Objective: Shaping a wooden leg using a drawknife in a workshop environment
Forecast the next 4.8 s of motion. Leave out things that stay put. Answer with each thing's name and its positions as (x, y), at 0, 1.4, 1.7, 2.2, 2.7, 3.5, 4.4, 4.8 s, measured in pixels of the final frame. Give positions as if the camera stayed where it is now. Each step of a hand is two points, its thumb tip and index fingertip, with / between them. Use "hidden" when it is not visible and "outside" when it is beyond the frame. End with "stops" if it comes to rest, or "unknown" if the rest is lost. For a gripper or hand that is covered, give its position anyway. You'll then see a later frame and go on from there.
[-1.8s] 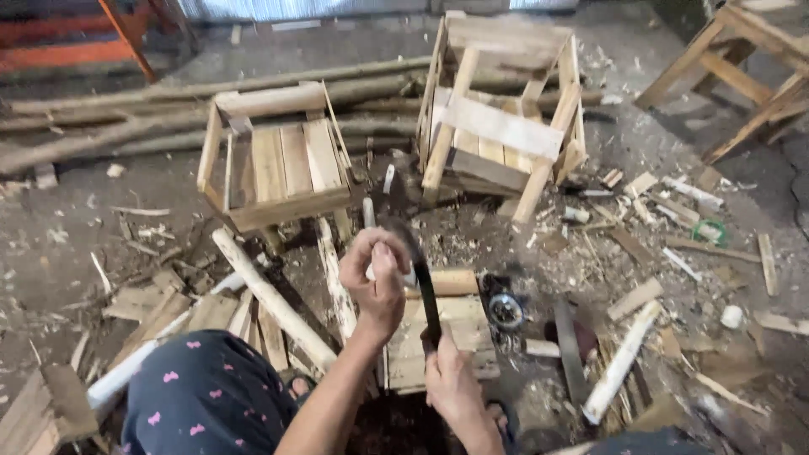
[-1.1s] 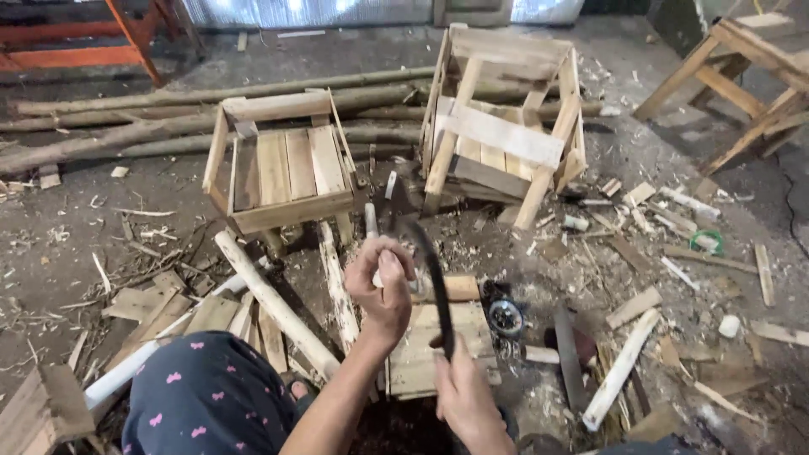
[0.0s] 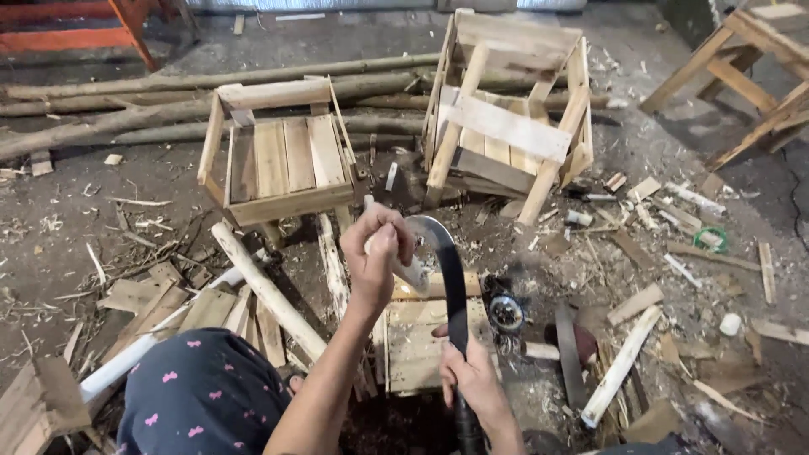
curved dark sickle knife: (456, 310) (442, 293) (443, 310) (443, 293) (453, 298) (457, 312) (439, 316) (438, 313)
left hand: (394, 235)/(408, 236) (401, 218)/(412, 226) (402, 216)/(417, 222) (403, 224)/(415, 227) (397, 229)/(411, 232) (405, 231)/(416, 234) (387, 242)/(399, 241) (394, 249)/(406, 251)
right hand: (446, 342)/(435, 336) (436, 337)/(434, 315) (432, 340)/(412, 330) (440, 353)/(425, 334) (443, 348)/(429, 340) (444, 346)/(429, 347) (438, 339)/(419, 342) (435, 332)/(419, 341)

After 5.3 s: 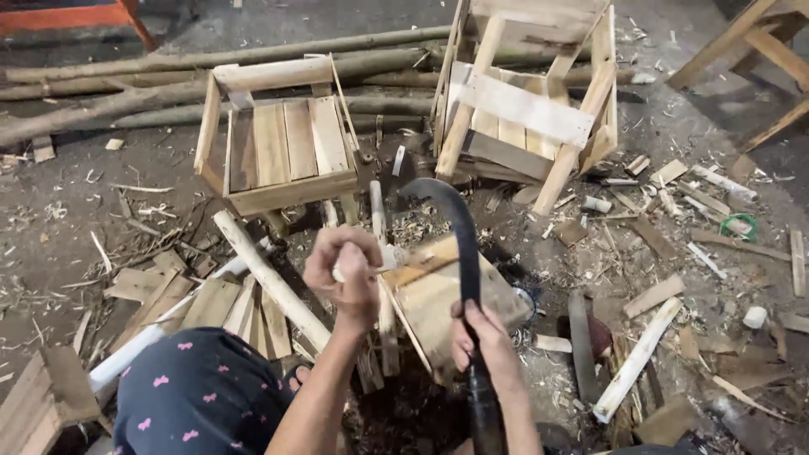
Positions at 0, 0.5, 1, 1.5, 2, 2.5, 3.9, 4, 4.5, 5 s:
curved dark sickle knife: (470, 288) (541, 341) (522, 352) (519, 349) (512, 349) (529, 342) (443, 285) (406, 294) (432, 290) (466, 289)
pale peeled wooden leg: (369, 263) (350, 284) (349, 284) (351, 272) (352, 261) (353, 251) (371, 261) (369, 266) stops
small slatted wooden stool: (449, 303) (467, 319) (450, 332) (449, 332) (446, 319) (430, 317) stops
left hand: (356, 248)/(369, 250) (305, 228)/(326, 241) (308, 235)/(320, 241) (420, 241)/(409, 244) (412, 275)/(398, 264) (376, 171)/(376, 157) (358, 198)/(358, 217) (359, 201)/(361, 219) (352, 208)/(355, 222) (357, 223)/(361, 234)
right hand: (463, 308)/(452, 315) (530, 324)/(533, 323) (513, 347)/(509, 354) (513, 345)/(506, 356) (505, 344)/(496, 349) (520, 345)/(512, 339) (427, 324)/(417, 332) (405, 327)/(395, 332) (423, 328)/(414, 335) (435, 335)/(433, 361)

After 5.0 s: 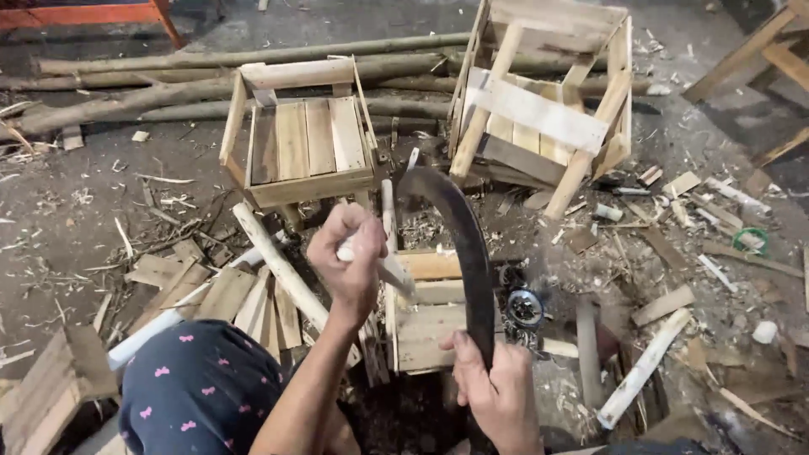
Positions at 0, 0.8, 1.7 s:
curved dark sickle knife: (479, 297) (469, 309) (491, 322)
pale peeled wooden leg: (384, 267) (396, 262) (386, 209)
left hand: (379, 225)/(382, 236) (402, 236)/(406, 226) (426, 267)/(404, 232)
right hand: (446, 340)/(443, 366) (444, 338)/(430, 351) (475, 344)/(470, 330)

